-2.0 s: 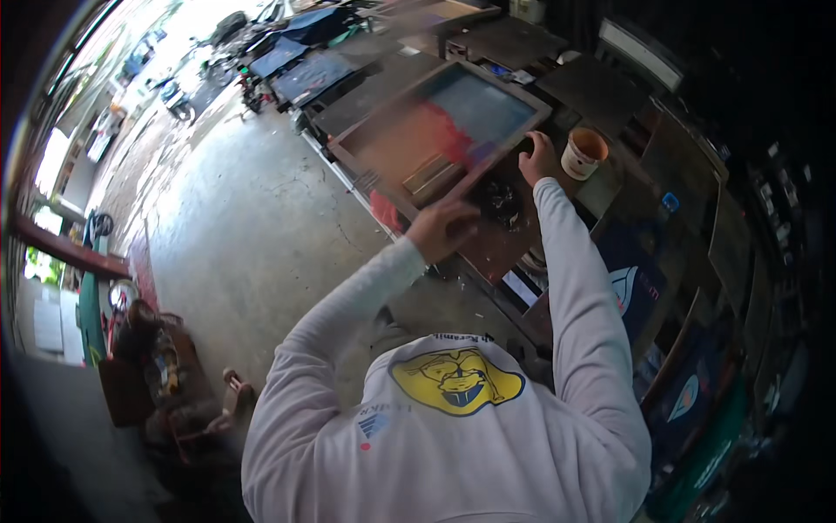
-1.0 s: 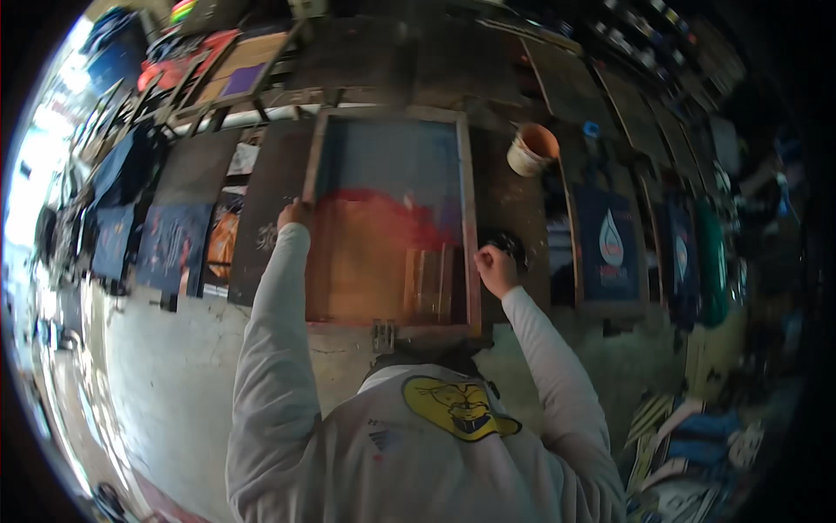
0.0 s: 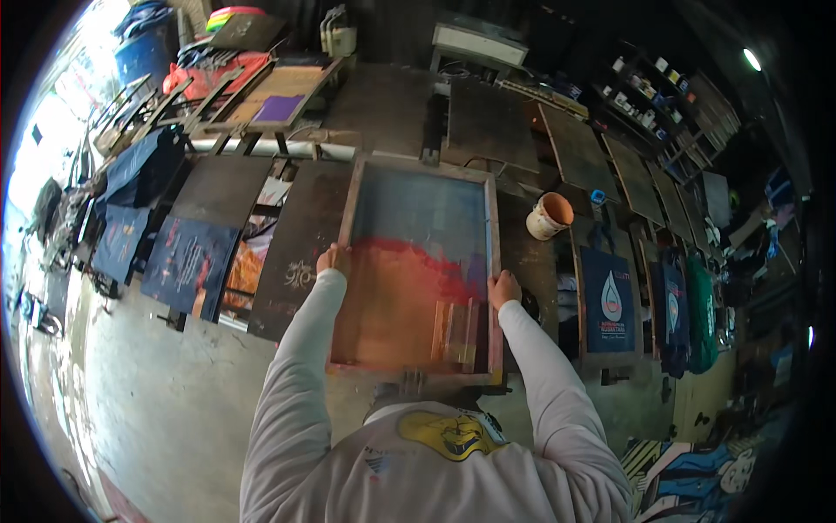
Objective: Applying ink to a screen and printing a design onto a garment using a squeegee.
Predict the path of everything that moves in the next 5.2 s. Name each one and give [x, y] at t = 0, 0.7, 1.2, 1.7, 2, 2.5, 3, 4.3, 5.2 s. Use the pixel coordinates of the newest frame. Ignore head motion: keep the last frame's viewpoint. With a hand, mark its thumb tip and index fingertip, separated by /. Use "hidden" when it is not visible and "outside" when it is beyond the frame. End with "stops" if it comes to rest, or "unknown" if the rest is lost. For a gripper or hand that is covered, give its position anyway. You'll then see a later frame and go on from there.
wooden screen printing frame: [418, 265] [501, 264] [609, 319] [639, 296] [643, 281] [629, 282] [620, 281] [595, 291] [601, 295]
left hand: [348, 245]/[336, 251] [416, 214]/[400, 219] [578, 275]/[571, 276] [617, 268]/[613, 263] [628, 254]/[620, 248] [607, 260]/[600, 253] [595, 267]/[591, 261] [573, 274]/[551, 272] [569, 295]/[557, 283]
right hand: [490, 276]/[500, 277] [587, 293]/[591, 288] [663, 352]/[668, 343] [681, 324]/[682, 315] [681, 306]/[684, 300] [665, 296]/[669, 285] [654, 293]/[658, 282] [629, 304]/[634, 292] [639, 302]/[644, 294]

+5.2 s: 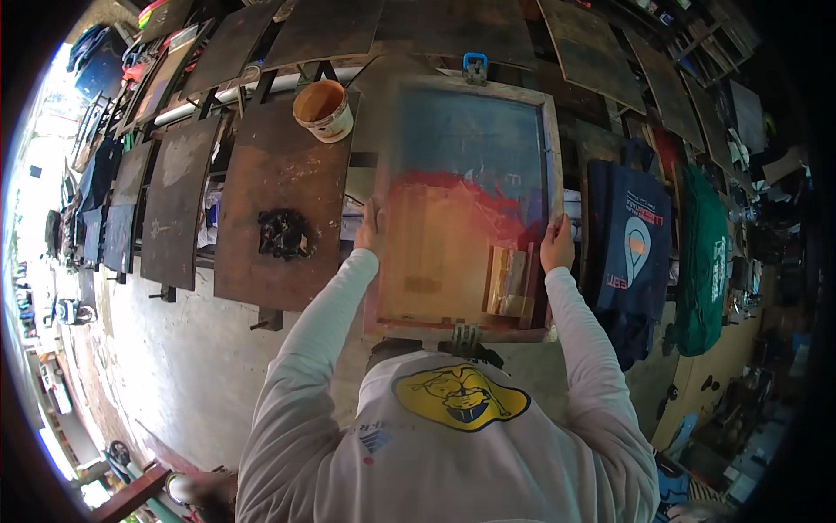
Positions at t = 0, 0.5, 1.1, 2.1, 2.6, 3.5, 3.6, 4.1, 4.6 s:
cup of orange ink: [323, 111] [323, 111] [323, 111] [323, 109] [329, 160] [414, 385] [417, 400] [381, 470] [340, 516]
thin ink spatula: hidden hidden hidden [461, 336] [433, 325] [445, 377] [443, 386] [417, 453] [371, 503]
left hand: [382, 212]/[370, 196] [392, 207]/[379, 195] [349, 361]/[349, 354] [344, 130]/[307, 108] [346, 177]/[314, 139] [414, 374]/[368, 350] [416, 385]/[374, 363] [381, 448]/[346, 438] [348, 494]/[312, 493]
right hand: [552, 224]/[566, 211] [554, 222]/[571, 215] [526, 336]/[522, 333] [469, 332]/[467, 325] [435, 315]/[436, 306] [451, 384]/[452, 375] [452, 391]/[450, 383] [435, 461]/[430, 459] [389, 508]/[384, 506]

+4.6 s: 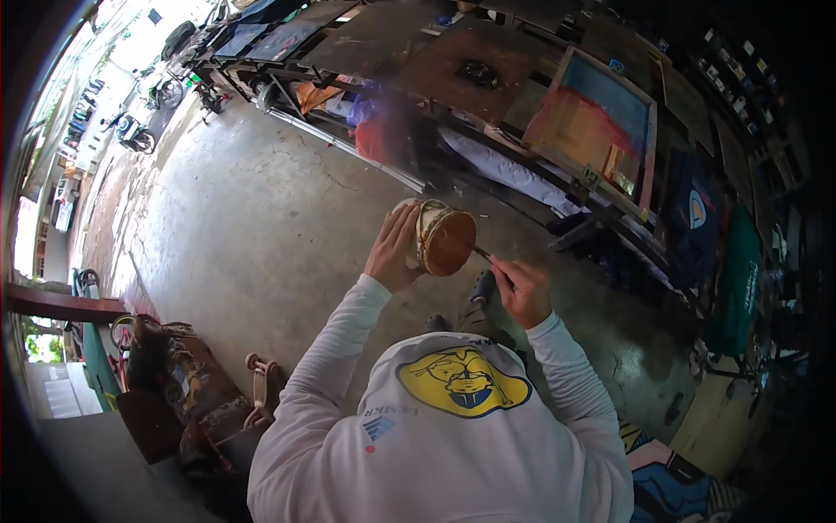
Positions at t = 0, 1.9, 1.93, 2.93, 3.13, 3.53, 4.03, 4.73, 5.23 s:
cup of orange ink: [443, 239] [555, 82] [554, 79] [548, 50] [548, 51] [550, 57] [549, 63] [560, 94] [556, 96]
thin ink spatula: [481, 252] [562, 121] [564, 115] [564, 80] [560, 77] [563, 80] [558, 93] [598, 114] [583, 116]
left hand: [431, 266]/[418, 207] [540, 117]/[531, 70] [538, 113]/[530, 67] [537, 76]/[535, 45] [535, 75]/[535, 43] [536, 78]/[540, 49] [533, 82]/[540, 50] [548, 121]/[540, 75] [547, 121]/[536, 78]
right hand: [496, 272]/[495, 262] [588, 147]/[575, 149] [588, 141]/[575, 143] [569, 94]/[562, 98] [570, 89]/[565, 97] [569, 89]/[571, 94] [569, 100]/[569, 108] [617, 137]/[610, 150] [601, 136]/[596, 151]

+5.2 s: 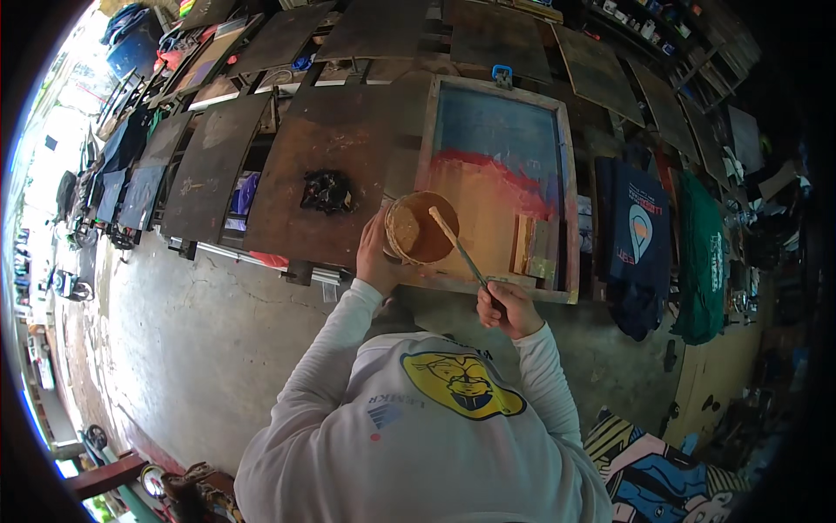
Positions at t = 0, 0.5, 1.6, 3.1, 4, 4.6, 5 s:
cup of orange ink: [421, 229] [392, 142] [387, 80] stops
thin ink spatula: [464, 252] [466, 197] [490, 205] [482, 252] [479, 252] [475, 254] [482, 256]
left hand: [420, 262]/[387, 207] [403, 162]/[376, 127] [374, 69]/[373, 55] [426, 277]/[424, 248] [415, 273]/[418, 249] stops
right hand: [494, 280]/[490, 302] [474, 230]/[463, 247] [488, 241]/[476, 239] [505, 265]/[504, 257] [505, 260]/[505, 259] [499, 260]/[498, 257] [505, 263]/[504, 258]

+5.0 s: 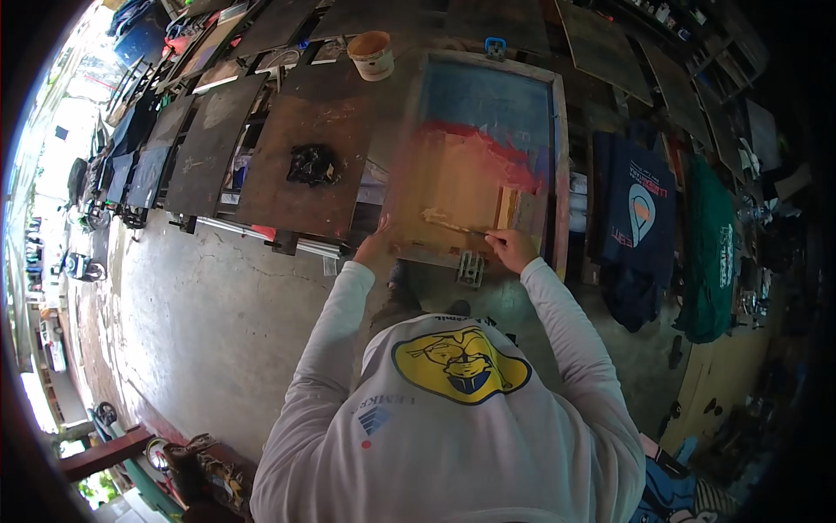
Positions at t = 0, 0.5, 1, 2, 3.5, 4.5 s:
thin ink spatula: [464, 229] [461, 221] [473, 222] [476, 228] [465, 210] [451, 214]
right hand: [487, 236]/[488, 231] [486, 233]/[486, 232] [503, 230]/[503, 225] [501, 238]/[500, 232] [483, 229]/[486, 226] [484, 225]/[480, 215]

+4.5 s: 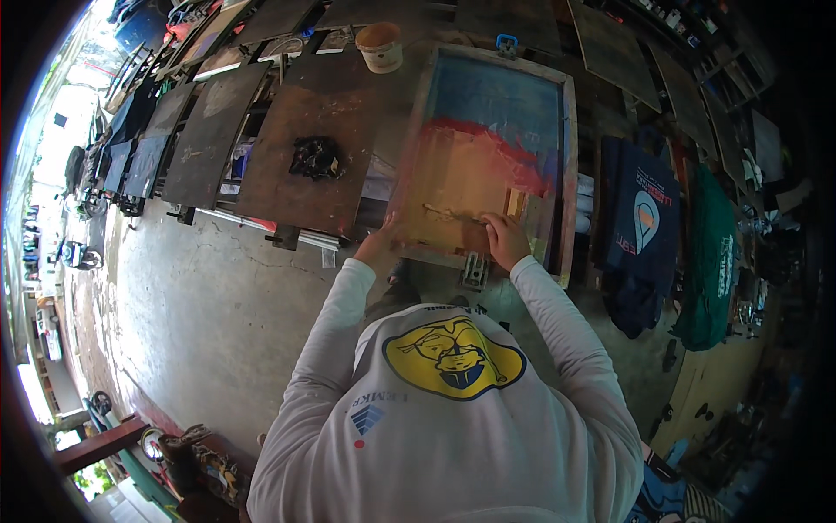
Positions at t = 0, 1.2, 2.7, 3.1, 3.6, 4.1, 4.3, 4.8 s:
left hand: [397, 245]/[401, 218] [394, 243]/[400, 221] [394, 243]/[400, 220] [404, 241]/[409, 218] [414, 219]/[420, 193] [408, 220]/[416, 193] stops
right hand: [490, 227]/[487, 217] [472, 221]/[470, 216] [470, 222]/[468, 221] [469, 224]/[468, 223] [470, 217]/[471, 213] [470, 226]/[469, 223] stops

